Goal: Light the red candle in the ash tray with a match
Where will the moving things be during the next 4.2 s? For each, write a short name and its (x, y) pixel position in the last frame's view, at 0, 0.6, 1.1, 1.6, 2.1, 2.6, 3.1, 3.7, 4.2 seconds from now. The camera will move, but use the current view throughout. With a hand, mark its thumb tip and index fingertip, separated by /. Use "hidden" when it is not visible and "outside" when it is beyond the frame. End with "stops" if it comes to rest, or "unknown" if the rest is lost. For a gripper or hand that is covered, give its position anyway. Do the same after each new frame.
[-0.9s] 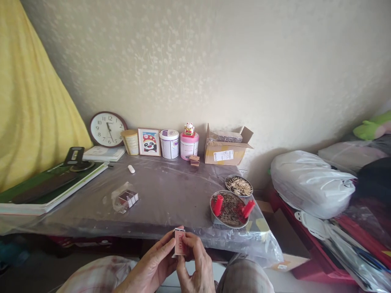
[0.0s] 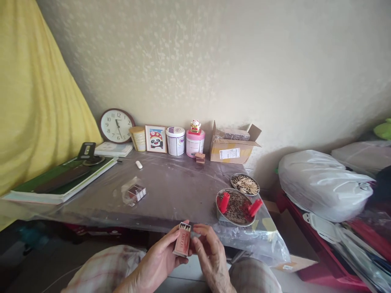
small reddish matchbox: (183, 240) (181, 249) (183, 252) (181, 252) (180, 241) (176, 244) (180, 243) (181, 241) (187, 235)
wooden matchstick: hidden hidden (192, 250) (194, 244) (203, 235) (197, 234) (190, 238) (194, 237) (197, 237)
left hand: (179, 231)/(188, 223) (183, 238)/(190, 228) (186, 250)/(192, 233) (181, 251)/(192, 232) (179, 238)/(188, 225) (180, 227)/(183, 229) (184, 230)/(188, 228) (183, 224)/(184, 234) (192, 237)/(193, 227)
right hand: (194, 241)/(191, 234) (194, 243)/(186, 242) (194, 249)/(193, 257) (201, 244)/(196, 246) (206, 236)/(205, 238) (199, 241)/(196, 238) (191, 243)/(190, 243) unknown

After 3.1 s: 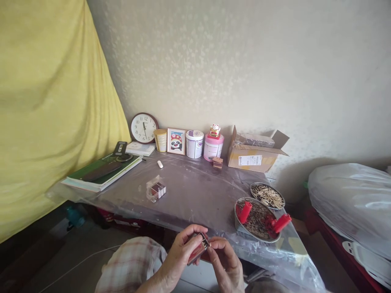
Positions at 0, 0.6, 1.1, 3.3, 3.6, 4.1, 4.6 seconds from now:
small reddish matchbox: (199, 247) (199, 245) (206, 240) (200, 227) (199, 227) (203, 227) (203, 228)
wooden matchstick: (208, 243) (212, 244) (216, 244) hidden (273, 226) (266, 220) (261, 212)
left hand: (203, 234)/(206, 233) (202, 228)/(203, 238) (211, 243)/(212, 233) (197, 226)/(200, 224) stops

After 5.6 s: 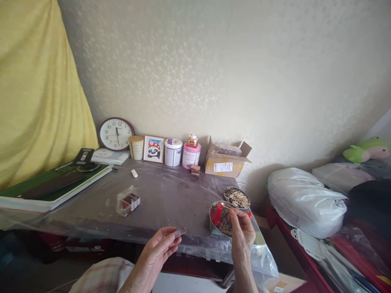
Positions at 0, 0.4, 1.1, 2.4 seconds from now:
wooden matchstick: (227, 208) (226, 207) (228, 208) (249, 201)
right hand: (232, 211)/(232, 212) (232, 211)/(232, 212) (234, 213)/(235, 213) (252, 201)/(252, 204)

